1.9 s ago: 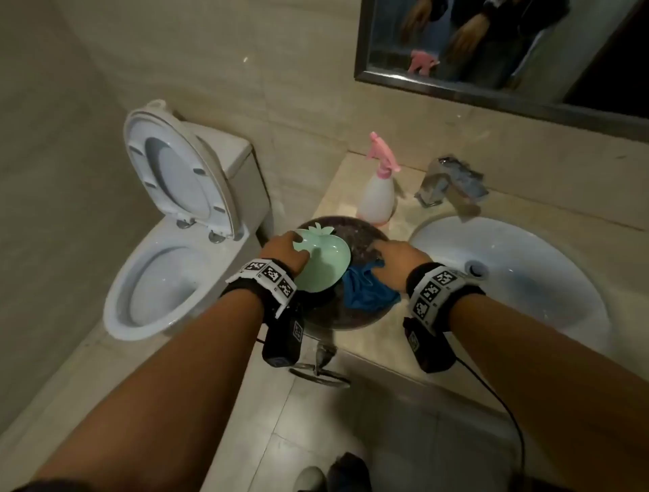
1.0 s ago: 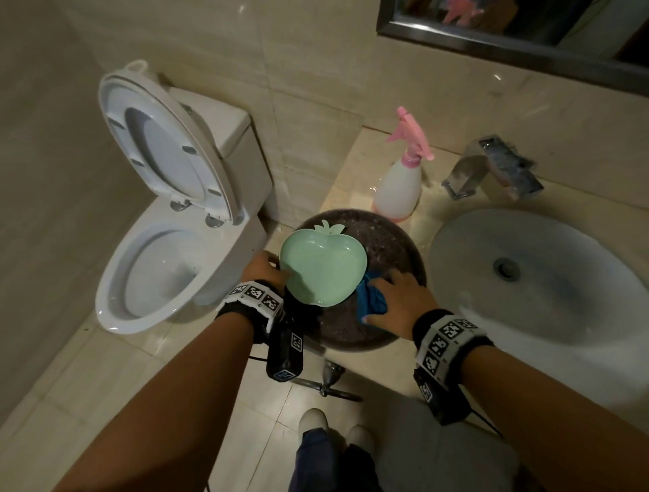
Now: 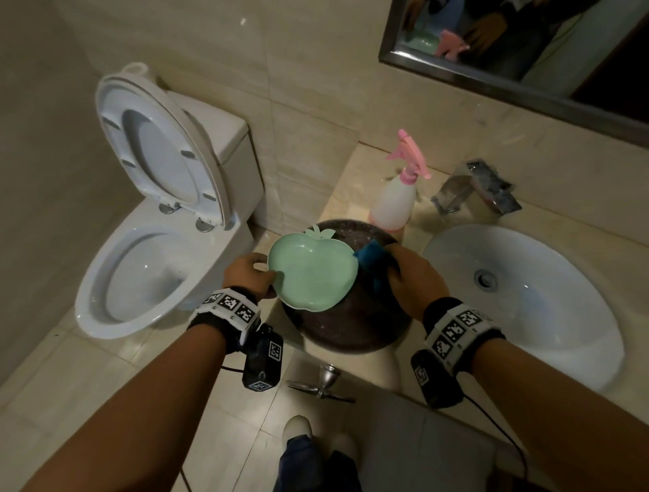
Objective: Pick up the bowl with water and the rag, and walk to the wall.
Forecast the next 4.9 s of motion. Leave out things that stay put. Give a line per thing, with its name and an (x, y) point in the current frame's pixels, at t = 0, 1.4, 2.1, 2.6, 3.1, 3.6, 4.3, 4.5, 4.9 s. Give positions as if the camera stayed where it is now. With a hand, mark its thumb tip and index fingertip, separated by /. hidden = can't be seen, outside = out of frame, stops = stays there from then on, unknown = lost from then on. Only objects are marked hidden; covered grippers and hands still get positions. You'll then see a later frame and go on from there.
green apple-shaped bowl: (312, 271) outside hidden hidden hidden hidden hidden hidden hidden
blue rag: (373, 264) outside hidden hidden hidden hidden hidden hidden hidden
left hand: (270, 275)/(269, 264) outside unknown
right hand: (390, 264)/(381, 249) outside unknown

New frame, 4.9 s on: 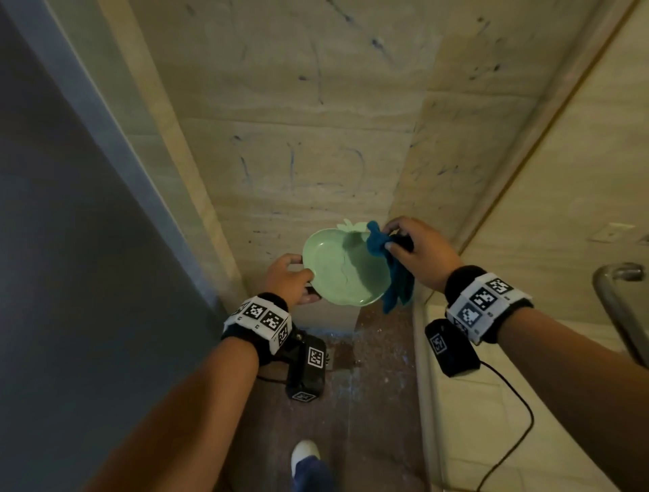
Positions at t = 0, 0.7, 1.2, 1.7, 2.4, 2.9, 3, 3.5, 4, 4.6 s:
green apple-shaped bowl: (346, 267) (328, 237) (333, 233) (337, 246) (325, 317) (321, 344) (321, 346) (322, 358) (321, 358) (324, 350)
blue rag: (396, 268) (341, 236) (368, 227) (388, 242) (357, 310) (344, 332) (344, 334) (345, 337) (344, 341) (345, 330)
left hand: (311, 277)/(308, 262) (302, 248)/(300, 235) (306, 245)/(302, 233) (309, 260)/(305, 248) (306, 327)/(304, 318) (305, 350)/(304, 347) (306, 352)/(304, 349) (308, 360)/(305, 359) (309, 362)/(309, 362) (316, 337)/(312, 327)
right hand: (387, 244)/(383, 233) (337, 227)/(328, 222) (358, 205)/(353, 202) (396, 229)/(396, 226) (361, 301)/(361, 299) (347, 325)/(347, 324) (347, 326)/(347, 325) (349, 330)/(349, 329) (348, 333)/(347, 332) (349, 325)/(347, 323)

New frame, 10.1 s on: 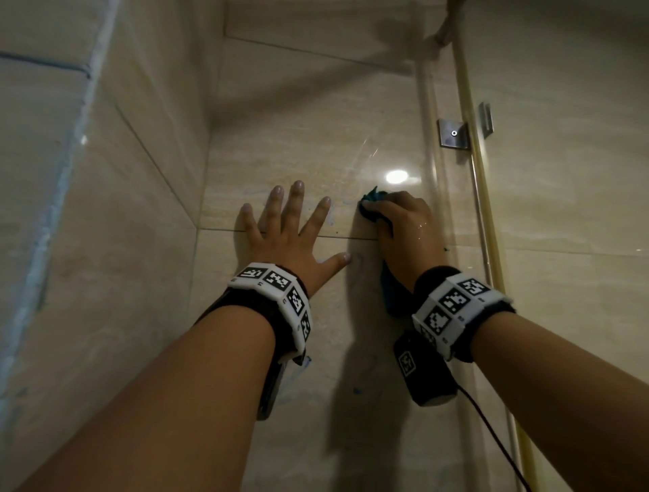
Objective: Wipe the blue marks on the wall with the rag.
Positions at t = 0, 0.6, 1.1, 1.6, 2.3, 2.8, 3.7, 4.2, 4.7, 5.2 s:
blue rag: (390, 279) (395, 271) (390, 280) (379, 291) (390, 269) (382, 281) (381, 286) (391, 282) (369, 280) (355, 277)
left hand: (350, 251)/(326, 192) (350, 250)/(325, 192) (349, 250)/(325, 191) (349, 251)/(325, 191) (350, 250)/(324, 191) (350, 249)/(322, 191) (351, 251)/(322, 196) (330, 266)/(297, 206) stops
right hand: (382, 219)/(369, 204) (397, 208)/(381, 185) (397, 216)/(388, 204) (373, 230)/(373, 211) (396, 215)/(386, 183) (365, 221)/(356, 201) (385, 225)/(378, 208) (392, 214)/(385, 206) (364, 210)/(360, 191) (343, 203)/(340, 191)

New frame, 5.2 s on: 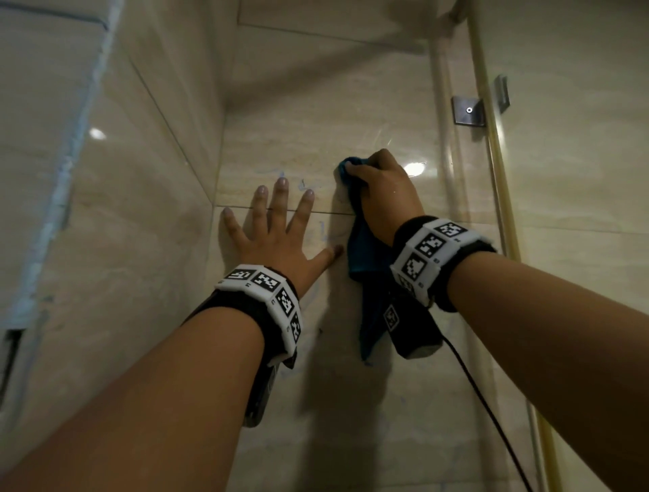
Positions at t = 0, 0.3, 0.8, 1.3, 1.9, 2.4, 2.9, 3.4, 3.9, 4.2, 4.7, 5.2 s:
blue rag: (367, 256) (370, 277) (384, 275) (408, 271) (422, 270) (419, 263) (412, 263) (393, 265) (401, 268) (414, 270) (422, 273) (428, 293)
left hand: (340, 242)/(308, 185) (341, 242)/(308, 184) (343, 242)/(308, 185) (344, 243)/(308, 186) (343, 242)/(308, 184) (343, 241)/(309, 185) (342, 242)/(308, 185) (341, 242)/(308, 185) (343, 243)/(308, 186) (342, 243)/(307, 186) (342, 244)/(308, 188) (349, 265)/(318, 202)
right hand: (354, 182)/(352, 170) (345, 210)/(337, 197) (368, 203)/(360, 181) (414, 210)/(400, 187) (417, 204)/(419, 179) (416, 201)/(408, 173) (409, 206)/(390, 173) (385, 205)/(360, 179) (393, 212)/(371, 179) (419, 204)/(413, 177) (431, 212)/(425, 184) (439, 227)/(434, 197)

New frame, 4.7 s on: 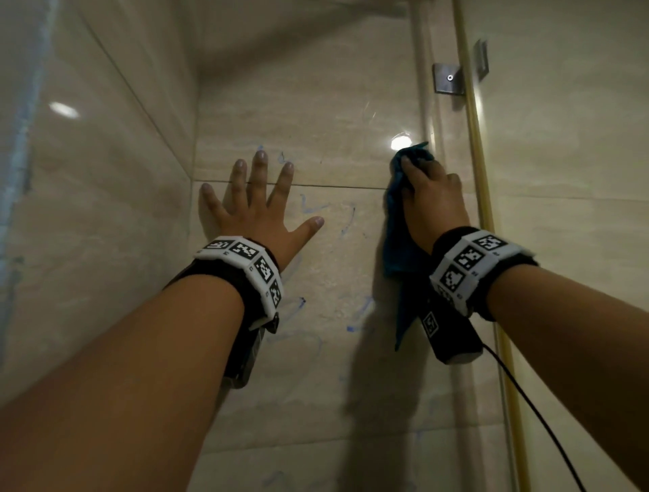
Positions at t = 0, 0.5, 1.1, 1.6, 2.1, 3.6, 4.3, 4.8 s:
blue rag: (403, 243) (408, 262) (398, 277) (389, 285) (383, 284) (377, 297) (406, 292) (402, 311)
left hand: (323, 216)/(287, 161) (330, 237)/(297, 175) (323, 257)/(290, 197) stops
right hand: (411, 183)/(405, 155) (418, 197)/(414, 169) (400, 210)/(393, 177) (384, 218)/(380, 202) (369, 228)/(360, 207) (373, 232)/(356, 197) (417, 234)/(408, 192) (409, 250)/(410, 209)

